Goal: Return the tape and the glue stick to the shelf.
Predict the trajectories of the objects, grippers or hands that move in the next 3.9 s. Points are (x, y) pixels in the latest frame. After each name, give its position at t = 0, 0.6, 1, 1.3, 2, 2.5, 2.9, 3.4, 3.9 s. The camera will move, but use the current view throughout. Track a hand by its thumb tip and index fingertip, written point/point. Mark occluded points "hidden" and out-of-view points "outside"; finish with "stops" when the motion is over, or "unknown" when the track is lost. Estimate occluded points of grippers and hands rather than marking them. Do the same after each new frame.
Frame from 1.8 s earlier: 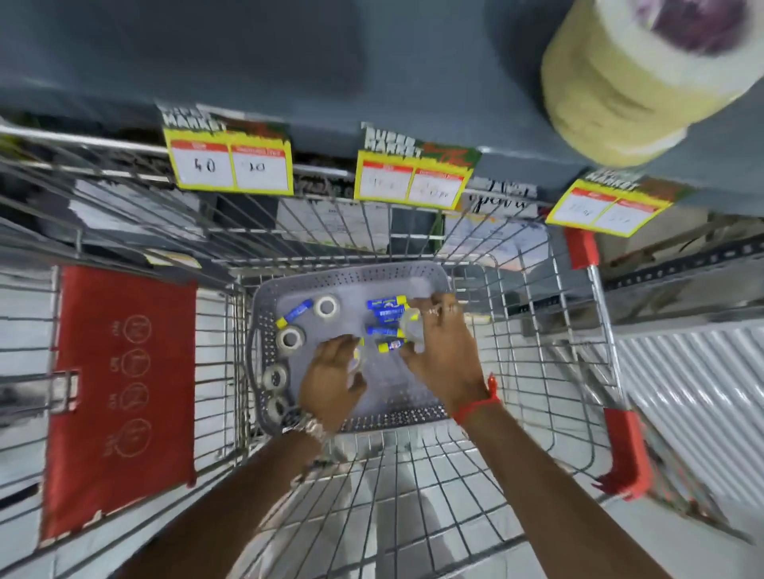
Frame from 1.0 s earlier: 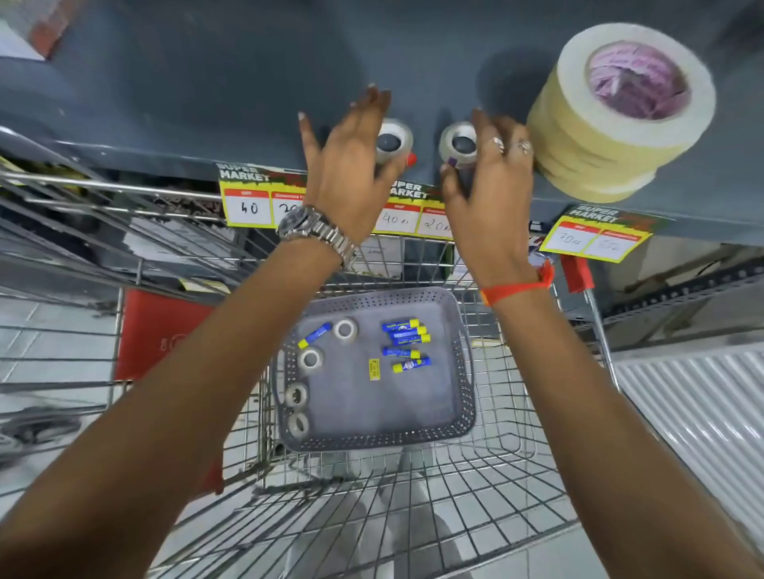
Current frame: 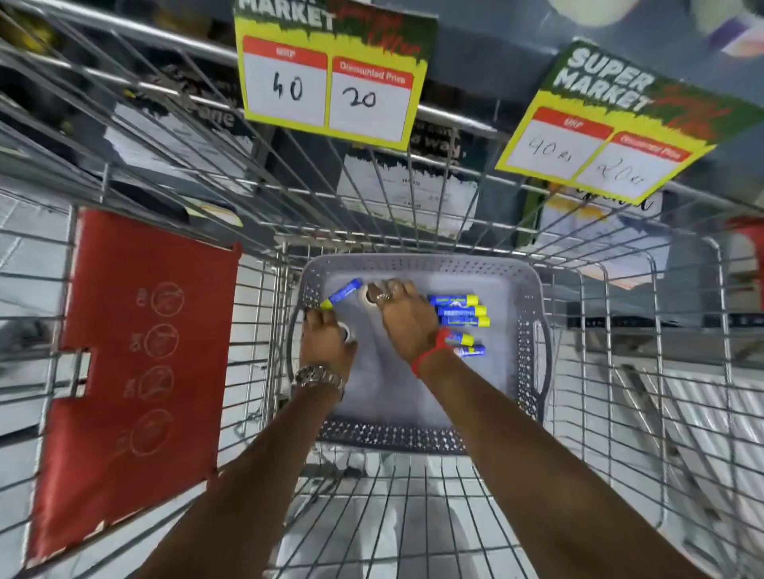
small clear tape roll: (344, 333) (391, 277) outside outside outside stops
small clear tape roll: (372, 294) (433, 297) outside outside stops
small clear tape roll: (325, 400) (325, 400) (325, 400) (325, 400) hidden hidden hidden hidden (515, 182)
small clear tape roll: (330, 447) (330, 447) (330, 447) (330, 447) hidden hidden hidden (335, 416) (715, 248)
left hand: (351, 336)/(331, 310) (409, 297)/(390, 243) outside outside (326, 337)/(320, 307) (325, 390)/(321, 383) (322, 362)/(326, 349) (315, 383)/(333, 359) (538, 254)/(526, 133)
right hand: (391, 310)/(378, 291) (417, 313)/(422, 286) outside outside (425, 326)/(411, 303) (327, 414)/(334, 412) (299, 419)/(314, 406) (326, 427)/(334, 411) (573, 259)/(664, 179)

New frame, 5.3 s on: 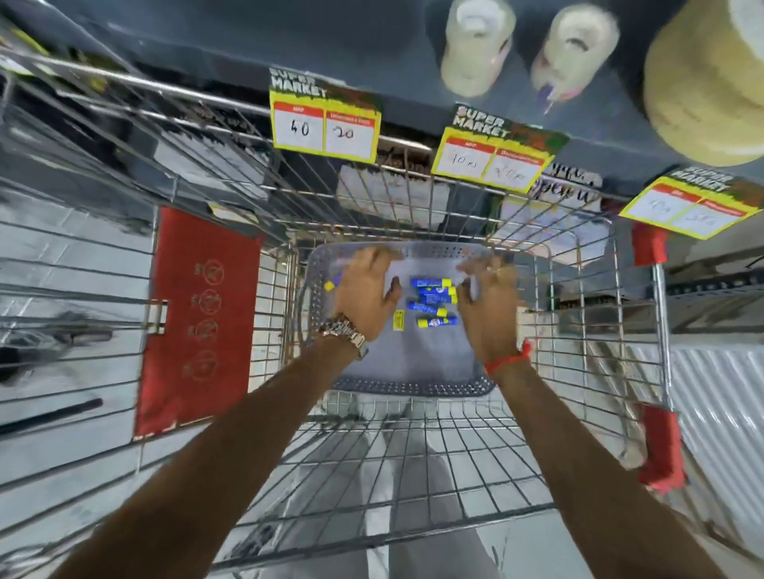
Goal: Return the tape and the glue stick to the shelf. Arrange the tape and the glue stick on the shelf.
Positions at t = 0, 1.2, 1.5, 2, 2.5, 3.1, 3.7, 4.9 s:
blue glue stick with yellow cap: (334, 282) (334, 282) (334, 282) (334, 282) (334, 282) (339, 276) (348, 278) outside
blue glue stick with yellow cap: (431, 283) (442, 281) outside outside outside stops
blue glue stick with yellow cap: (426, 309) (386, 263) outside outside outside stops
blue glue stick with yellow cap: (436, 291) (436, 291) (436, 291) (436, 291) (436, 291) (436, 291) (423, 346) outside
left hand: (395, 277)/(394, 258) (391, 259)/(386, 247) outside outside outside (327, 289)/(322, 283) (338, 289)/(335, 284) outside
right hand: (469, 283)/(461, 269) (433, 297)/(436, 281) (349, 3)/outside outside (354, 34)/outside (417, 359)/(426, 346) (424, 350)/(429, 337) outside

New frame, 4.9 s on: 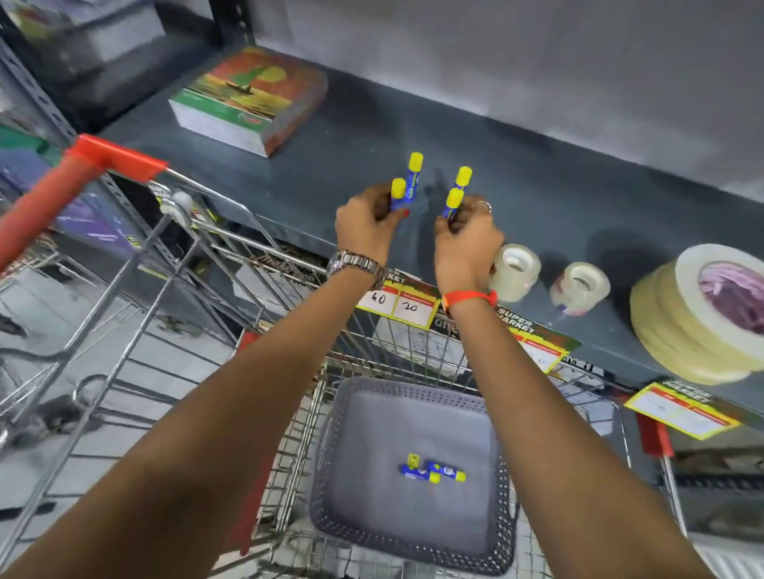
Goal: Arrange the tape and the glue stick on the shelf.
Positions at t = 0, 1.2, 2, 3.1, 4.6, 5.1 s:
blue glue stick with yellow cap: (448, 472) (439, 482) (441, 448) (435, 232) stops
blue glue stick with yellow cap: (420, 474) (425, 488) (394, 443) (393, 222) stops
left hand: (407, 213)/(394, 196) (412, 482)/(409, 461) (395, 450)/(387, 442) (397, 234)/(381, 229) (525, 226)/(528, 254) (511, 232)/(515, 243)
right hand: (442, 216)/(449, 208) (450, 484)/(449, 464) (442, 457)/(446, 447) (423, 245)/(433, 236) (519, 287)/(525, 272) (511, 288)/(521, 264)

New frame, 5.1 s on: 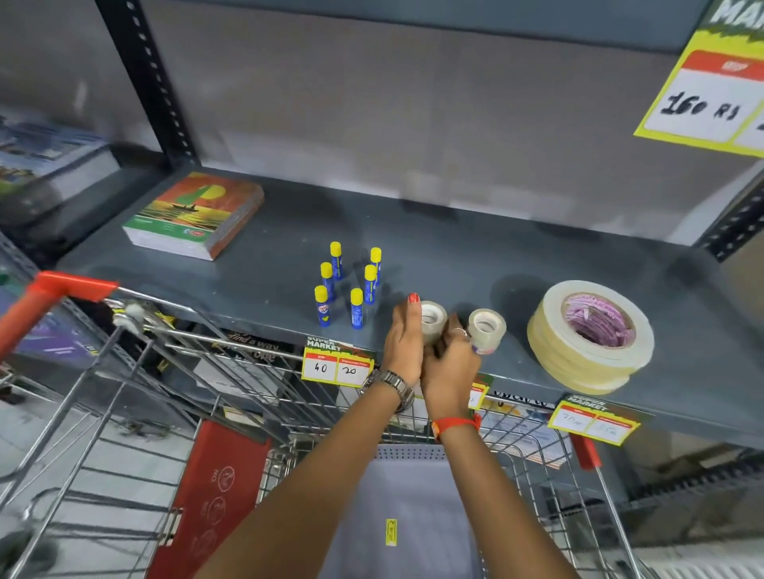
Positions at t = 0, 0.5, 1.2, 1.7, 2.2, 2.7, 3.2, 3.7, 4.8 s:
left hand: (414, 295)/(424, 302) (416, 293)/(418, 300) (451, 324)/(432, 293) (496, 306)/(486, 311) (488, 309)/(484, 308) (551, 302)/(535, 300) (558, 306)/(553, 302) (552, 309)/(556, 307) (553, 304)/(546, 300)
right hand: (427, 340)/(432, 318) (434, 348)/(437, 318) (478, 371)/(492, 333) (485, 341)/(500, 328) (500, 365)/(525, 321) (711, 353)/(686, 335) (669, 329)/(645, 310) (658, 328)/(629, 314) (670, 331)/(626, 323)

